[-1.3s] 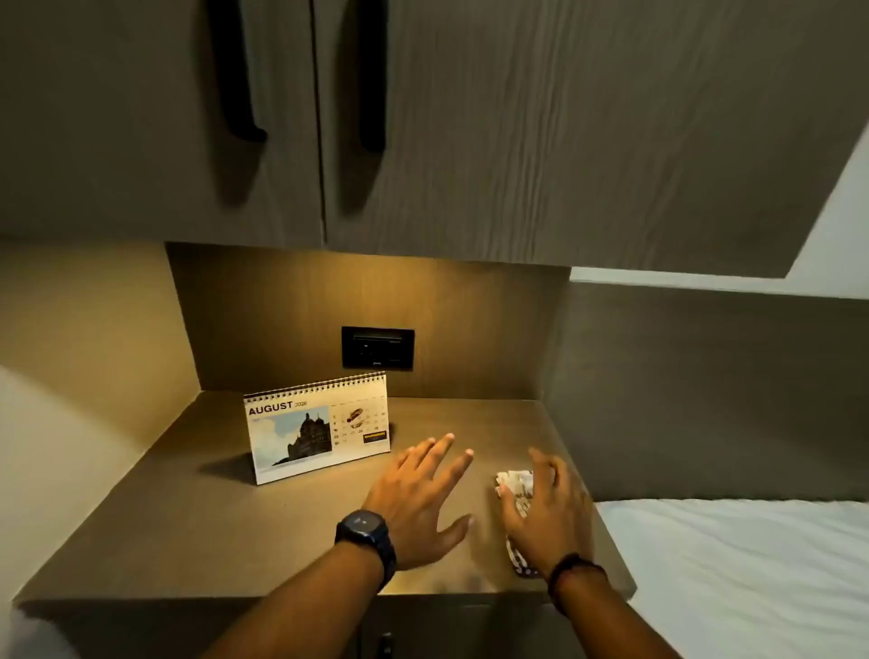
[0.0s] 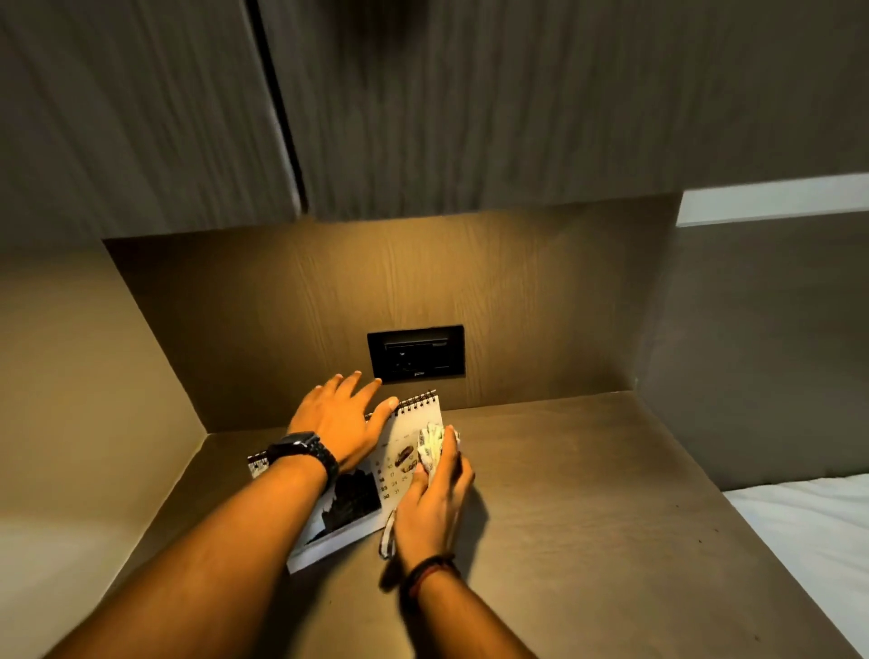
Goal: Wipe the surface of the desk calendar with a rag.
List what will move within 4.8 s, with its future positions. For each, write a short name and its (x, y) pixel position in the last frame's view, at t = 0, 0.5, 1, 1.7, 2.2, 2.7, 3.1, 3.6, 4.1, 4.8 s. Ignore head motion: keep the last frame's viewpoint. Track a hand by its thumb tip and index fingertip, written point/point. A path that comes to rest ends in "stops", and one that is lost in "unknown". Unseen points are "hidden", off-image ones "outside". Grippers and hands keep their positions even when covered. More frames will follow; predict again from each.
white checkered rag: (422, 469) (409, 480) (392, 480) (379, 496) (373, 498) (384, 490) (381, 494) (385, 495) (400, 487) (380, 510)
left hand: (391, 399)/(376, 376) (394, 406)/(390, 399) (394, 405)/(392, 396) (399, 416)/(391, 389) (394, 413)/(388, 397) (394, 413)/(392, 386) (395, 412)/(394, 383) (395, 412)/(394, 383) (394, 411)/(395, 383) (395, 412)/(390, 378)
right hand: (422, 471)/(453, 423) (410, 493)/(442, 444) (390, 495)/(417, 441) (375, 507)/(402, 450) (372, 516)/(400, 459) (381, 505)/(416, 452) (378, 510)/(416, 461) (386, 503)/(415, 459) (398, 503)/(433, 454) (394, 517)/(403, 460)

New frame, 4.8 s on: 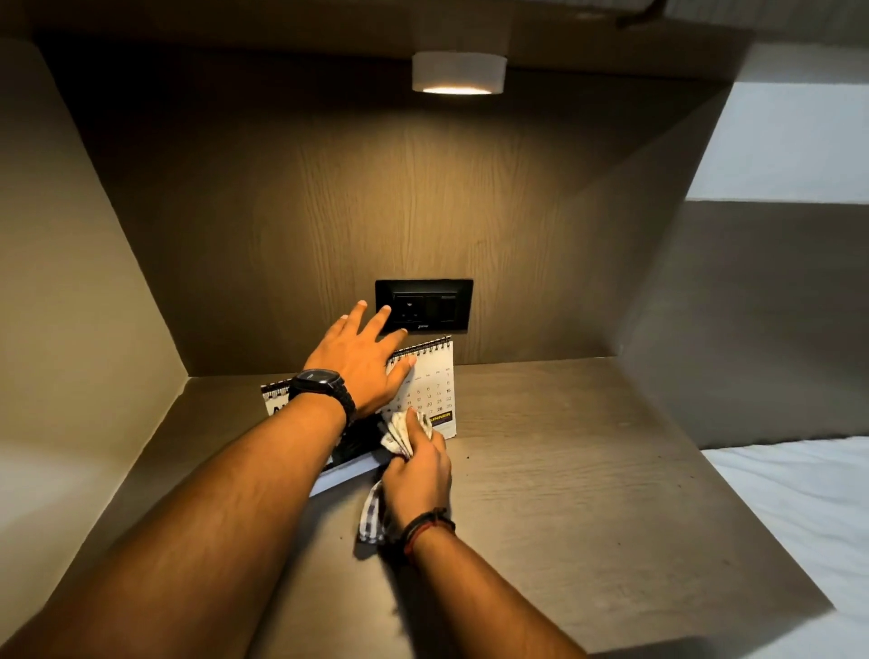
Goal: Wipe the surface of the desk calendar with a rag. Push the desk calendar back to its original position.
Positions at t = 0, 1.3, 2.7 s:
white spiral desk calendar: (365, 413) (369, 425) (307, 398)
white checkered rag: (392, 451) (658, 507) (658, 507)
left hand: (411, 357)/(402, 325) (599, 543)/(548, 464) (247, 362)/(229, 377)
right hand: (404, 459)/(413, 406) (607, 490)/(635, 442) (344, 375)/(392, 373)

